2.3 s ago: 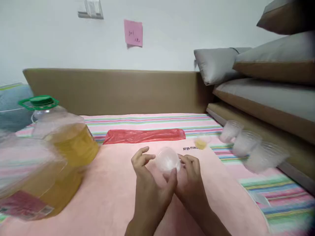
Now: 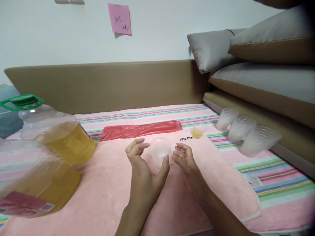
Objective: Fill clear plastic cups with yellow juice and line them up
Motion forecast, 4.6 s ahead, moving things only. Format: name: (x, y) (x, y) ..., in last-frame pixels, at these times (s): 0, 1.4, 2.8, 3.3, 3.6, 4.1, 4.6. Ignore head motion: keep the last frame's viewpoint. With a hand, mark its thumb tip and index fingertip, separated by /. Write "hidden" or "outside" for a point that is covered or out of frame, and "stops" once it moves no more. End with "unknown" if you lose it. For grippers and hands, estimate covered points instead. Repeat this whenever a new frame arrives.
stack of clear plastic cups: (160, 151) (180, 153) (284, 159) (288, 166) (299, 183) stops
single clear plastic cup: hidden (143, 159) (160, 164) (160, 164) (160, 164) (160, 164) (158, 166)
left hand: (164, 157)/(148, 146) (146, 162)/(135, 151) (148, 159)/(148, 160) (141, 159)/(147, 156) (136, 156)/(136, 155) (131, 175)/(132, 166) (147, 173)/(145, 162)
right hand: (172, 154)/(177, 145) (175, 160)/(183, 147) (278, 160)/(300, 164) unknown

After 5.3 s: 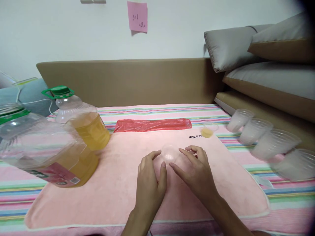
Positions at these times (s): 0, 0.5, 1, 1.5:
left hand: (162, 164)/(160, 154) (161, 163)/(158, 153) (154, 159)/(151, 152) outside
right hand: (174, 161)/(180, 150) (173, 161)/(180, 149) (193, 155)/(187, 155) (164, 206)/(153, 211)

